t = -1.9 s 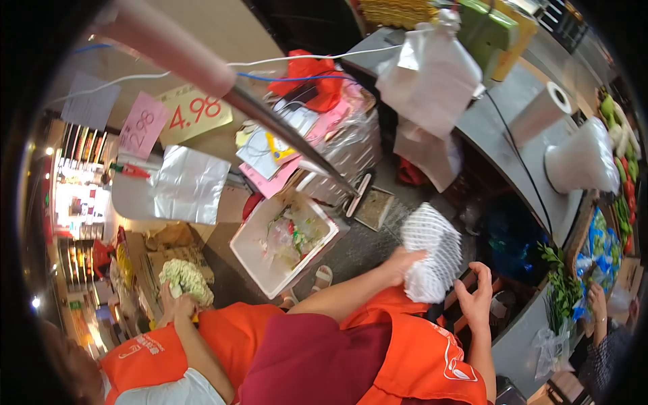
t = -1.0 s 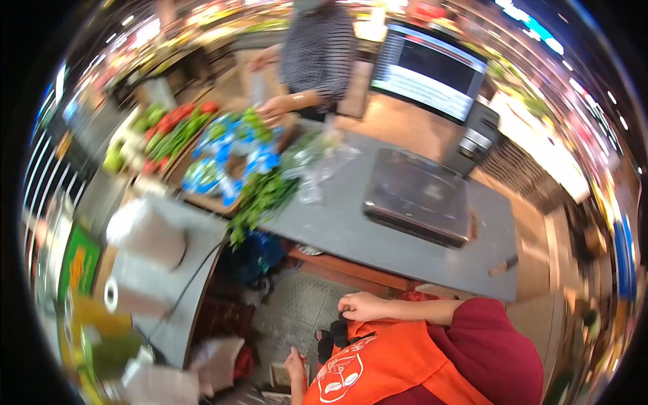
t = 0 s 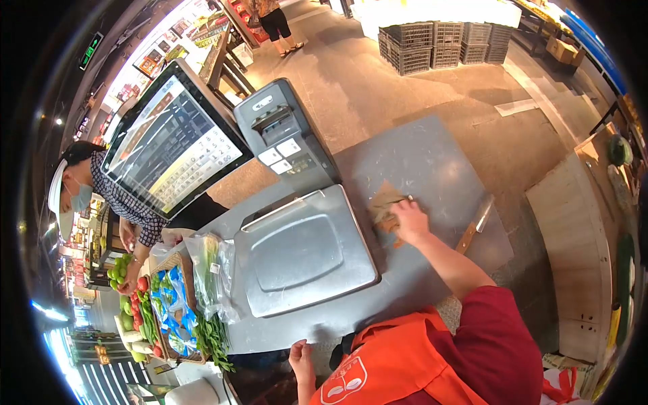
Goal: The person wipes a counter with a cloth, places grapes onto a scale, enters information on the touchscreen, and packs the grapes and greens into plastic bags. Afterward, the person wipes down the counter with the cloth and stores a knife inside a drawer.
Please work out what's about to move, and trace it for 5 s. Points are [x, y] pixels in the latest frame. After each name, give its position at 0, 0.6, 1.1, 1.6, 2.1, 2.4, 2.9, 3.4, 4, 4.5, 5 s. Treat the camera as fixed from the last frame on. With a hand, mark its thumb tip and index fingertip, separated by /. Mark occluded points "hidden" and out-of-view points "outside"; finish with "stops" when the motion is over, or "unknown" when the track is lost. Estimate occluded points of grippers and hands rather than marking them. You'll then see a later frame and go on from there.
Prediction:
brown cloth: [388, 211] [370, 192] [359, 137] [407, 195] [430, 162] [445, 187] [362, 187] [416, 207] [417, 183] stops
knife with wooden handle: [475, 226] [475, 226] [475, 226] [475, 226] [475, 226] [475, 226] [475, 226] [475, 226] [475, 229] [449, 183] [437, 160]
left hand: [307, 345]/[306, 343] [318, 342]/[318, 339] [321, 350]/[323, 350] [333, 349]/[330, 345] [331, 351]/[328, 345] [332, 355]/[329, 348] [330, 344]/[330, 343] [325, 345]/[325, 344] [326, 350]/[325, 350] [320, 349]/[322, 346] [330, 358]/[331, 355]
right hand: [399, 226]/[393, 212] [376, 198]/[370, 183] [365, 139]/[360, 130] [425, 191]/[410, 186] [445, 169]/[434, 164] [456, 186]/[446, 175] [371, 185]/[360, 180] [425, 212]/[413, 198] [460, 245]/[473, 238] [458, 205]/[461, 190] [439, 186]/[440, 169]

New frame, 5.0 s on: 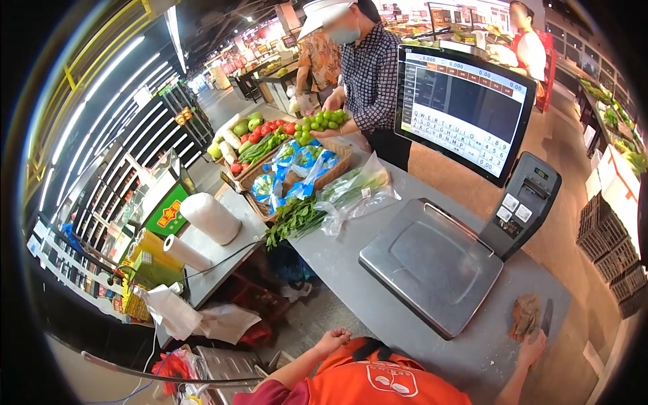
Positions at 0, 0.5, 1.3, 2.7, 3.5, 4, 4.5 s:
left hand: [350, 336]/[351, 335] [345, 315]/[347, 324] [326, 289]/[328, 291] [327, 275]/[330, 281] [326, 273]/[331, 277] [309, 309]/[316, 309] [274, 208]/[269, 204]
right hand: [530, 337]/[541, 329] [523, 341]/[528, 335] [394, 339]/[399, 329] [400, 330]/[417, 322] stops

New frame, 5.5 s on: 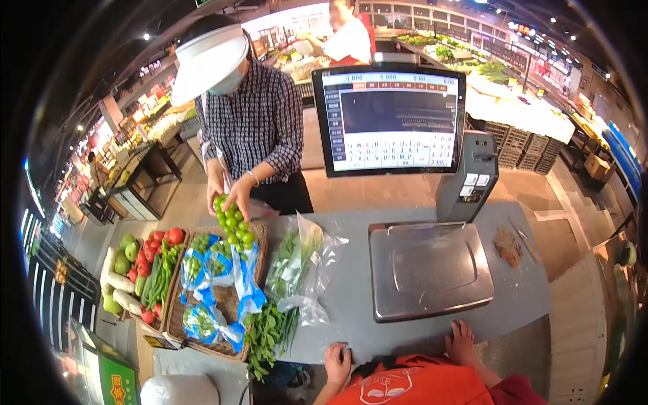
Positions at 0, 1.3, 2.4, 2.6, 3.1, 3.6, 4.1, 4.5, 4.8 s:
empty blue and white grape bag: [246, 283] [246, 283] [246, 283] [246, 283] [246, 283] [237, 293] [239, 290] [235, 306] [245, 297]
left hand: [348, 352]/[345, 347] [365, 358]/[364, 358] [367, 354]/[366, 356] [367, 354]/[367, 357] [363, 354]/[362, 354] [260, 319]/[222, 315] [240, 322]/[236, 313] [241, 350]/[229, 339] [250, 362]/[243, 357]

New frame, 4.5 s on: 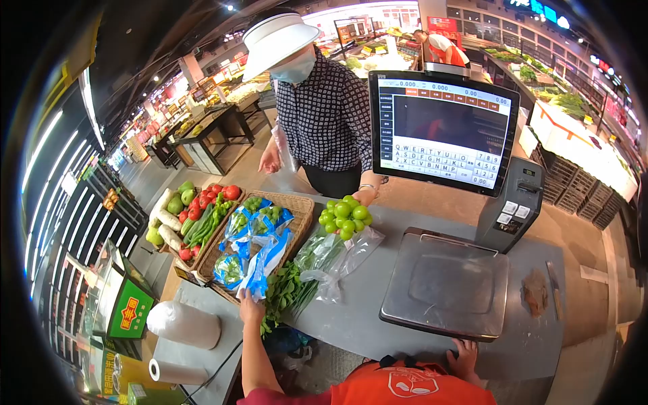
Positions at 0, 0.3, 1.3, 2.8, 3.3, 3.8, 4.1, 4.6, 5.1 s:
bunch of green grapes: [345, 217] [345, 217] [367, 251] [446, 282] stops
empty blue and white grape bag: [263, 263] [222, 226] stops
left hand: [254, 302]/[247, 290] [254, 310]/[250, 304] [319, 247]/[336, 246] [416, 287]/[406, 274] [363, 311]/[359, 314] stops
right hand: [449, 354]/[454, 340] [448, 360]/[453, 346] [394, 268]/[399, 256] [482, 285]/[486, 284] [449, 207]/[452, 209] [413, 138]/[404, 109] [414, 166]/[401, 139] [405, 171]/[389, 143] [403, 170]/[387, 142]

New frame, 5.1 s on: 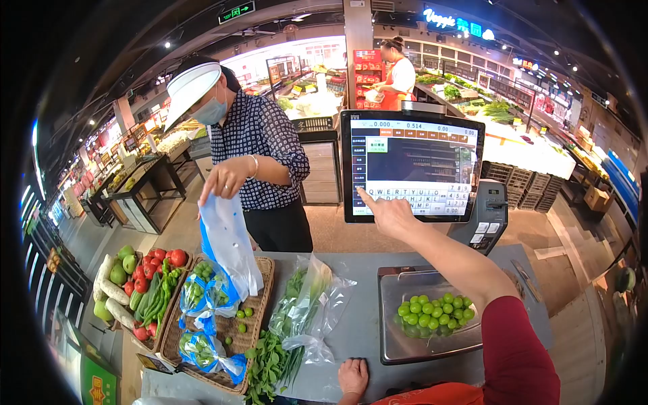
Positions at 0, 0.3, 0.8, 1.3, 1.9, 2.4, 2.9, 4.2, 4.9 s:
right hand: [381, 215]/[361, 188] [385, 210]/[366, 181] [395, 183]/[382, 149] [426, 218]/[420, 185] [437, 208]/[435, 173] [426, 200]/[416, 168] [435, 200]/[427, 167] [444, 198]/[439, 166] [430, 220]/[420, 192]

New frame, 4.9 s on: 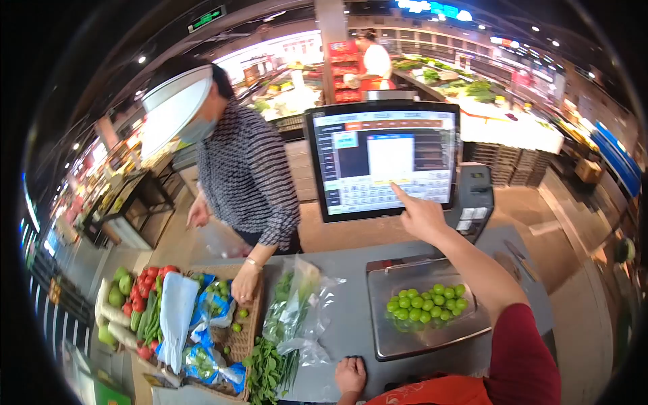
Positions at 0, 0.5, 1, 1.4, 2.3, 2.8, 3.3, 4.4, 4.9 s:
left hand: [360, 360]/[357, 364] [356, 361]/[354, 363] [358, 361]/[355, 364] [359, 360]/[357, 363] [362, 361]/[359, 364] [363, 360]/[361, 363] outside outside outside
right hand: [408, 214]/[395, 185] [395, 292]/[379, 279] [382, 286]/[370, 276] [386, 274]/[375, 259] [408, 214]/[397, 183] [431, 368]/[419, 359] [415, 384]/[403, 376] [401, 393]/[392, 375] [402, 391]/[397, 375]

